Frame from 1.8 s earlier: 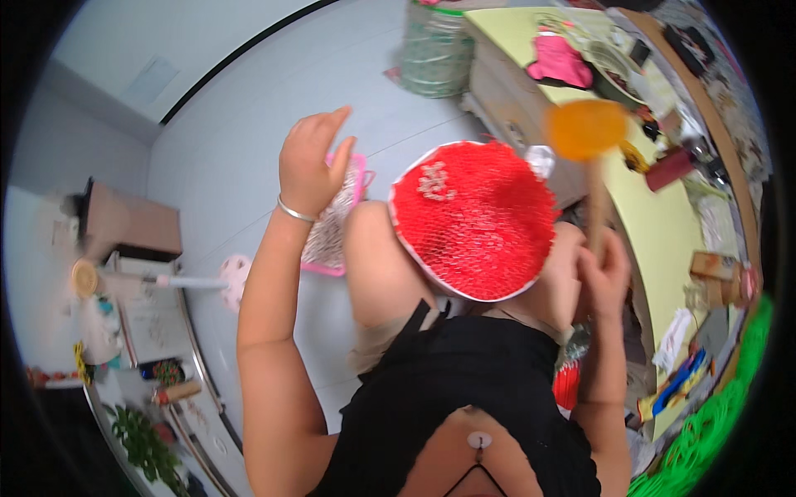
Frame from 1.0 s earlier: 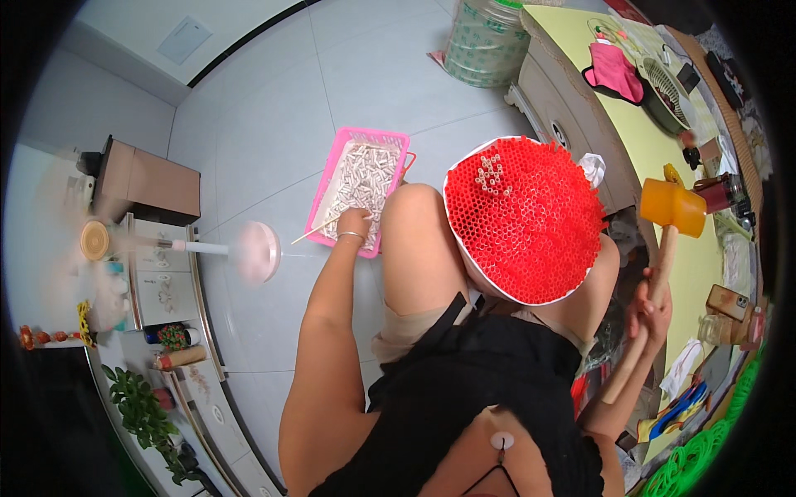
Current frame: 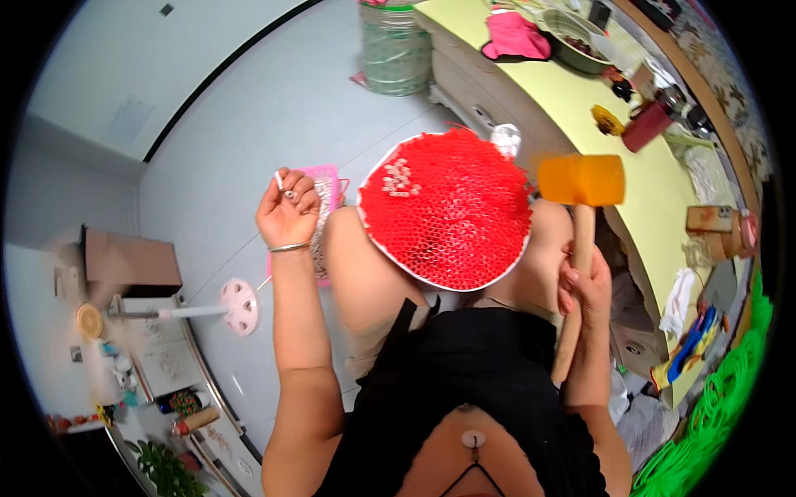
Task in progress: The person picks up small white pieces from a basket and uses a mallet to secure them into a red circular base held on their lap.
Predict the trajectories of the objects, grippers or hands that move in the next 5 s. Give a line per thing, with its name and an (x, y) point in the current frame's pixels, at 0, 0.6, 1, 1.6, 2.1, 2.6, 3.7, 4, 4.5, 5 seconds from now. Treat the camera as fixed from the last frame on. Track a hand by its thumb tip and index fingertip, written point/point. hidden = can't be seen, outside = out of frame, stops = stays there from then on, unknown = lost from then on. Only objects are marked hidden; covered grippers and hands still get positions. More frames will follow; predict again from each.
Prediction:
orange mallet with wooden handle: (583, 205) (583, 208) (587, 216) (594, 214) (572, 190) (585, 184) (588, 207) (579, 196) (565, 170) (585, 176)
handful of small white pieces: (284, 188) (465, 181) (492, 182) hidden hidden (455, 191) hidden hidden (446, 156) (465, 164)
left hand: (271, 183)/(277, 177) (458, 177)/(461, 174) (510, 184)/(508, 176) (510, 186)/(508, 179) (491, 174)/(492, 173) (474, 165)/(485, 165) (515, 171)/(522, 162) (517, 167)/(520, 161) (460, 139)/(469, 137) (479, 144)/(488, 150)
right hand: (568, 270)/(567, 247) (568, 273)/(567, 251) (569, 276)/(570, 256) (566, 265)/(571, 251) (556, 248)/(563, 226) (562, 235)/(568, 228) (567, 248)/(571, 246) (562, 242)/(567, 237) (555, 220)/(560, 217) (568, 226)/(571, 220)

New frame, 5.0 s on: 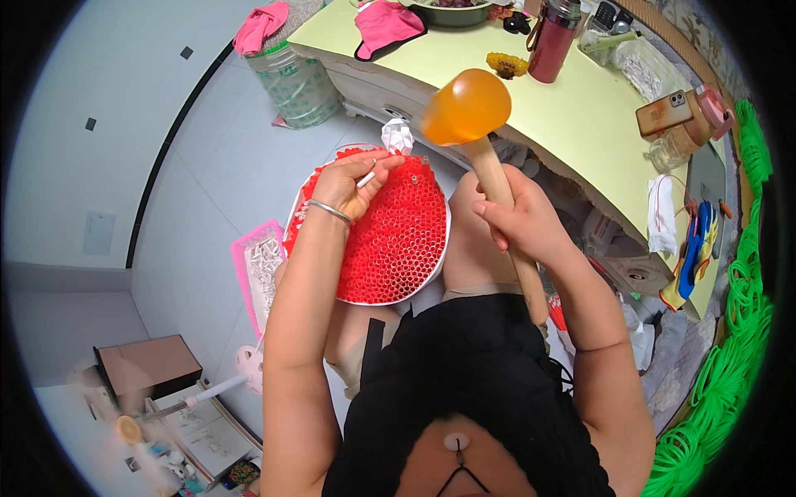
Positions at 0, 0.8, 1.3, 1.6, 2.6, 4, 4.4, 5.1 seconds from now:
orange mallet with wooden handle: (476, 142) (493, 132) (489, 151) (482, 157) (392, 146) (480, 171) (482, 178) (482, 178)
handful of small white pieces: (366, 179) (369, 194) hidden hidden hidden (373, 191) (375, 194) hidden
left hand: (370, 156)/(384, 155) (376, 162)/(384, 161) (371, 161)/(372, 161) (385, 167)/(382, 165) (344, 180)/(340, 178) (361, 182)/(367, 161) (365, 192)/(372, 181) (390, 168)/(387, 162)
right hand: (476, 203)/(481, 194) (486, 189)/(491, 182) (484, 209)/(488, 198) (480, 217)/(482, 200) (419, 200)/(430, 188) (481, 226)/(485, 217) (482, 232)/(487, 227) (481, 233)/(486, 226)

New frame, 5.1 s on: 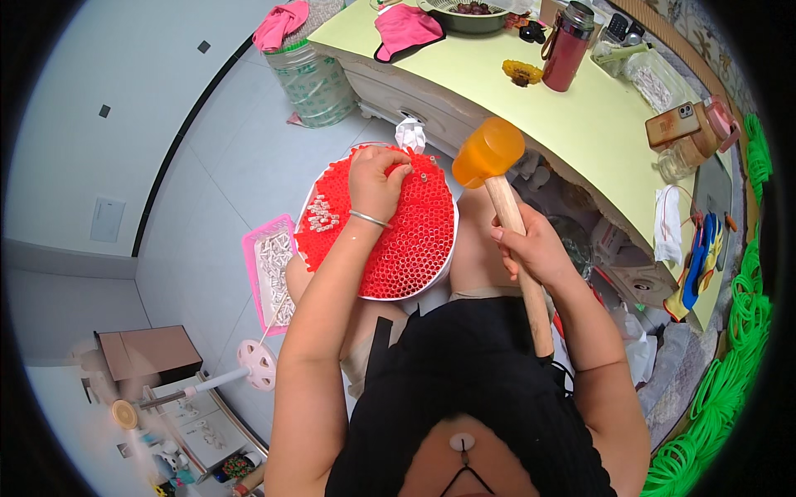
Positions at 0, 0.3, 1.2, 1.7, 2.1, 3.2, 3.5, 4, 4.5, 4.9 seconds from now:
orange mallet with wooden handle: (495, 179) (495, 180) (457, 157) (425, 134) (447, 129) (516, 141) (532, 130) (577, 62) (542, 28) (562, 45)
left hand: (406, 167)/(403, 161) (407, 164)/(403, 160) (402, 168)/(399, 153) (367, 178)/(364, 167) (375, 175)/(373, 169) (433, 155)/(431, 144) (447, 133)/(446, 132) (476, 131)/(446, 154) (462, 130)/(444, 146) (464, 134)/(453, 147)
right hand: (493, 232)/(497, 226) (493, 232)/(496, 226) (465, 215)/(470, 206) (440, 194)/(454, 185) (456, 188)/(465, 181) (511, 193)/(513, 190) (527, 188)/(526, 183) (575, 183)/(569, 150) (547, 154)/(545, 132) (535, 167)/(545, 156)

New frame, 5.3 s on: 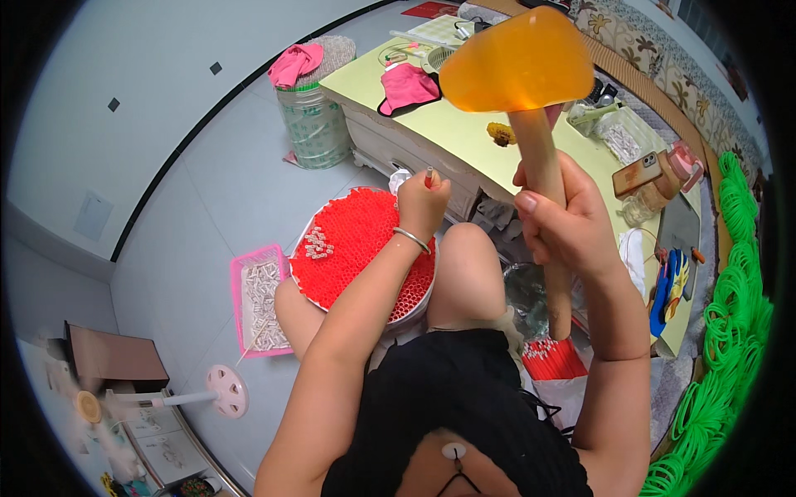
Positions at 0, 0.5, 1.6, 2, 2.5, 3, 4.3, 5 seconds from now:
orange mallet with wooden handle: (526, 109) (517, 167) (448, 227) (438, 228) (443, 230) (456, 217) (460, 213) (424, 177)
handful of small white pieces: hidden hidden hidden hidden (242, 324) (280, 260) hidden (363, 215)
left hand: (446, 182)/(430, 196) (431, 170)/(426, 128) (282, 301)/(275, 298) (261, 309)/(261, 310) (228, 312)/(232, 313) (281, 233)/(286, 229) (401, 209)/(399, 208) (359, 210)/(363, 212)
right hand: (517, 198)/(521, 181) (504, 222)/(505, 218) (452, 270)/(454, 266) (441, 273)/(444, 266) (445, 274)/(448, 270) (457, 263)/(456, 258) (460, 259)/(462, 255) (430, 229)/(438, 224)

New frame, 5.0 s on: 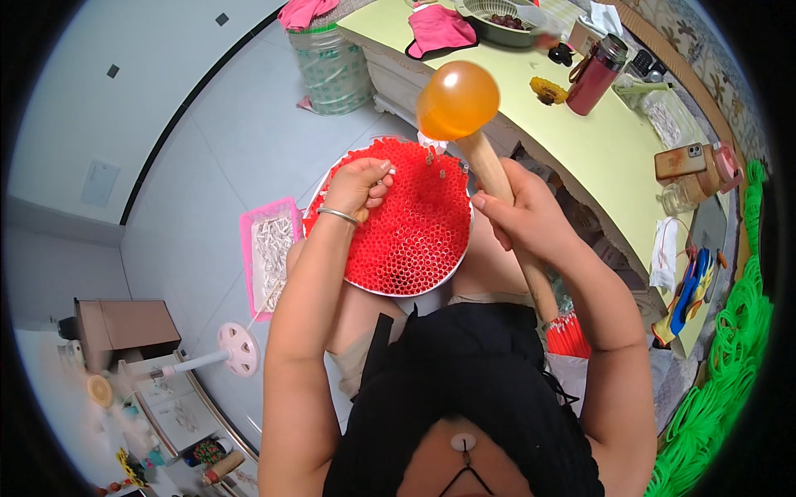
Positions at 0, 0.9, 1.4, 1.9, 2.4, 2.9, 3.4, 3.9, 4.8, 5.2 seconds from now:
orange mallet with wooden handle: (470, 134) (513, 171) (481, 128) (454, 161) (511, 163) (463, 142) (480, 141) (500, 166) (446, 151) (492, 159)
handful of small white pieces: (389, 171) (383, 178) (380, 181) (396, 169) (395, 172) (395, 175) (395, 178) (383, 178) (362, 178) (405, 167)
left hand: (384, 166)/(389, 168) (427, 169)/(424, 164) (391, 164)/(394, 156) (390, 164)/(391, 162) (424, 169)/(423, 161) (389, 161)/(393, 159) (390, 171)/(394, 176) (412, 168)/(413, 162) (365, 165)/(372, 162) (400, 165)/(401, 162)
right hand: (475, 199)/(483, 192) (509, 216)/(512, 214) (484, 192)/(489, 185) (470, 210)/(480, 203) (504, 211)/(507, 207) (468, 211)/(474, 196) (476, 199)/(482, 194) (496, 213)/(500, 207) (456, 205)/(465, 196) (489, 210)/(493, 207)

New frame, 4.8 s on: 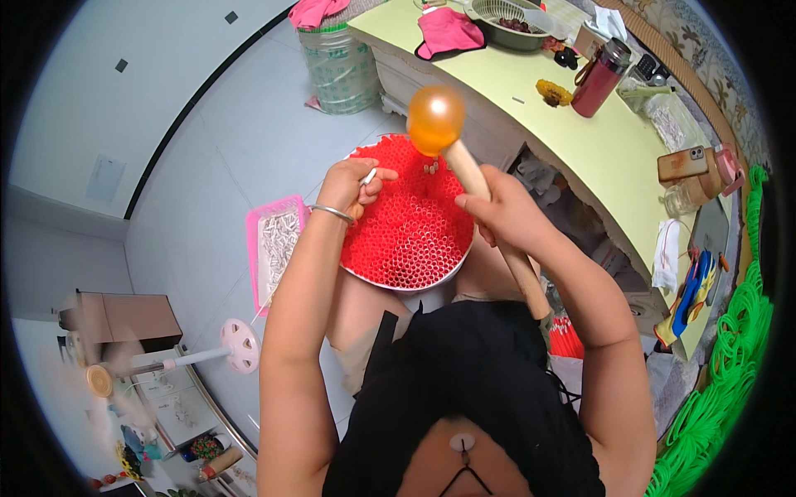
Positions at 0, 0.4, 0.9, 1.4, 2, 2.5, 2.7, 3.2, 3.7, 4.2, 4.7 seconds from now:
orange mallet with wooden handle: (453, 149) (497, 157) (499, 169) (439, 135) (481, 163) (477, 164) (444, 137) (476, 158) (490, 169) stops
handful of small white pieces: (369, 176) (411, 166) hidden hidden hidden hidden hidden hidden (378, 167) (388, 165) hidden
left hand: (373, 163)/(379, 160) (407, 164)/(408, 162) (415, 167)/(415, 164) (374, 165)/(380, 160) (410, 159)/(409, 156) (419, 167)/(417, 161) (378, 159)/(384, 156) (379, 163)/(382, 155) (375, 155)/(384, 148) (399, 166)/(397, 157) (405, 173)/(403, 171)
right hand: (462, 202)/(470, 194) (493, 207)/(498, 205) (495, 216)/(498, 215) (443, 194)/(450, 183) (480, 210)/(488, 215) (474, 214)/(477, 210) (451, 197)/(454, 192) (474, 207)/(482, 207) (484, 217)/(489, 216) stops

